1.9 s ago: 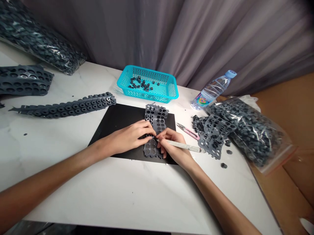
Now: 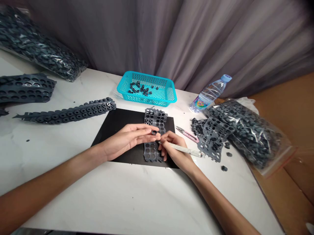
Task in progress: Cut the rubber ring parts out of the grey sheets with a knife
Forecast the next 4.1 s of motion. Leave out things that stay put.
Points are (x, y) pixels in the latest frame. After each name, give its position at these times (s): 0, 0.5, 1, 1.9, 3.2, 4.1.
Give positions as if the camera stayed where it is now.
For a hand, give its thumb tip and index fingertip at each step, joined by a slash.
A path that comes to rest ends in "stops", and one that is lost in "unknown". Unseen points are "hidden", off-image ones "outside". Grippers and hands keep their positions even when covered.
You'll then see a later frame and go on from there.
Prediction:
small dark rubber ring: hidden hidden hidden hidden (138, 122) (142, 100)
left hand: (152, 130)/(159, 130) (150, 129)/(157, 129) (141, 91)/(146, 86) (147, 142)/(150, 142) (135, 119)/(141, 119) (141, 98)/(145, 99)
right hand: (160, 139)/(160, 141) (160, 140)/(159, 141) (160, 140)/(159, 141) (154, 143)/(153, 144) stops

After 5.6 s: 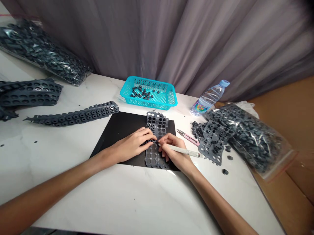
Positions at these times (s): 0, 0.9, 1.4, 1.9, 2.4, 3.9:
white craft knife: (180, 149) (178, 154) (180, 151) (180, 151) (180, 151) (203, 149)
small dark rubber ring: hidden hidden (147, 130) (154, 137) (154, 137) hidden
left hand: (153, 143)/(159, 142) (141, 116)/(142, 119) (145, 128)/(150, 126) (151, 134)/(157, 137) (152, 134)/(158, 137) (148, 143)/(154, 141)
right hand: (161, 143)/(160, 143) (161, 146)/(160, 147) (161, 144)/(160, 144) (161, 146)/(161, 145) (161, 145)/(161, 145) (190, 129)/(187, 128)

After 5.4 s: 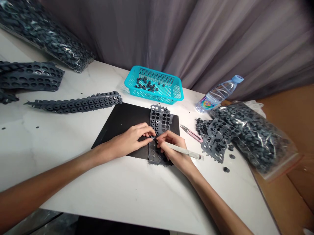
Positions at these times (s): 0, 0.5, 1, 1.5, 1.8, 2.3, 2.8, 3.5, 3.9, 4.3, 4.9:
small dark rubber ring: hidden hidden hidden (139, 110) (145, 119) (154, 129) (154, 129) hidden hidden hidden hidden
left hand: (153, 139)/(155, 138) (153, 138)/(156, 137) (149, 139)/(153, 141) (139, 106)/(140, 108) (145, 117)/(149, 117) (151, 127)/(159, 128) (153, 127)/(162, 126) (152, 74)/(156, 70) (157, 121)/(162, 121) (156, 137)/(160, 137) (155, 141)/(160, 141)
right hand: (160, 142)/(159, 142) (160, 142)/(159, 144) (160, 142)/(159, 145) (161, 143)/(160, 145) (161, 141)/(161, 143) (161, 140)/(161, 143) (161, 140)/(161, 143) (162, 141)/(160, 143) (160, 140)/(161, 142) (165, 138)/(165, 140) (163, 141)/(163, 143)

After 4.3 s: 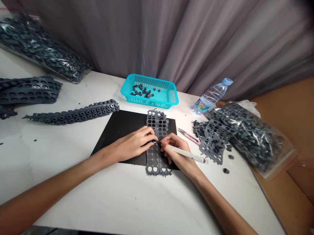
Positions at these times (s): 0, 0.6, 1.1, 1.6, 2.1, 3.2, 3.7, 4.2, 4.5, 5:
small dark rubber ring: hidden hidden hidden hidden hidden (154, 138) (156, 139) (154, 136) (179, 142) (167, 140)
left hand: (154, 143)/(158, 143) (153, 147)/(158, 146) (153, 147)/(158, 146) (153, 146)/(157, 146) (154, 147)/(157, 147) (154, 134)/(160, 136) (155, 135)/(161, 137) (152, 133)/(158, 133) (164, 137)/(174, 127) (154, 147)/(159, 141)
right hand: (163, 143)/(163, 145) (161, 147)/(161, 148) (161, 148)/(161, 149) (161, 148)/(161, 150) (161, 149)/(162, 151) (161, 148)/(162, 152) (161, 148)/(163, 152) (162, 149)/(162, 151) (161, 149)/(162, 152) (163, 141)/(166, 147)

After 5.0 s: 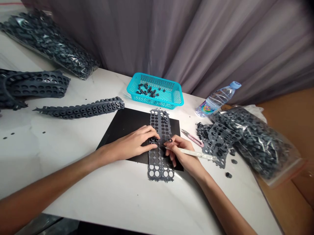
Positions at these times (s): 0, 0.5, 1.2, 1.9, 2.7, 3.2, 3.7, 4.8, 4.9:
white craft knife: (191, 153) (173, 154) (203, 135) (183, 155) (181, 157) (180, 157) (181, 158) (179, 164) (179, 164)
left hand: (157, 146)/(162, 140) (156, 147)/(161, 141) (155, 147)/(157, 145) (153, 146)/(156, 146) (153, 145)/(156, 145) (153, 145)/(156, 146) (154, 145)/(156, 146) (151, 146)/(157, 152) (152, 136)/(156, 139)
right hand: (166, 141)/(169, 146) (170, 135)/(164, 130) (206, 127)/(200, 127) (161, 145)/(160, 147) (159, 148)/(159, 149) (159, 147)/(158, 149) (159, 148)/(159, 149) (159, 151)/(160, 154) (160, 151)/(159, 153)

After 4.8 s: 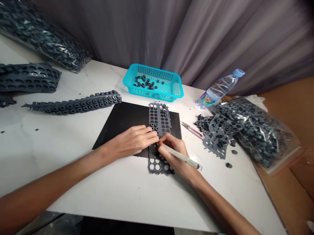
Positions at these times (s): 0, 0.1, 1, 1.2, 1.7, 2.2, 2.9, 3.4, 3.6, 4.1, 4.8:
white craft knife: (180, 156) (180, 157) (187, 150) (188, 150) (189, 146) (185, 144) (185, 146) (184, 146) (183, 148) (182, 148) (185, 148)
small dark rubber ring: hidden hidden hidden hidden hidden hidden hidden hidden hidden (147, 105) (156, 126)
left hand: (150, 140)/(157, 145) (151, 129)/(155, 133) (152, 123)/(158, 124) (152, 124)/(159, 125) (151, 74)/(156, 73) (159, 136)/(161, 136) (158, 135)/(160, 136) (158, 135)/(161, 135) (155, 135)/(157, 137) (148, 106)/(149, 112) (154, 123)/(160, 125)
right hand: (159, 144)/(160, 148) (160, 145)/(159, 147) (164, 134)/(164, 138) (165, 132)/(164, 137) (168, 132)/(167, 135) (164, 136)/(165, 137) stops

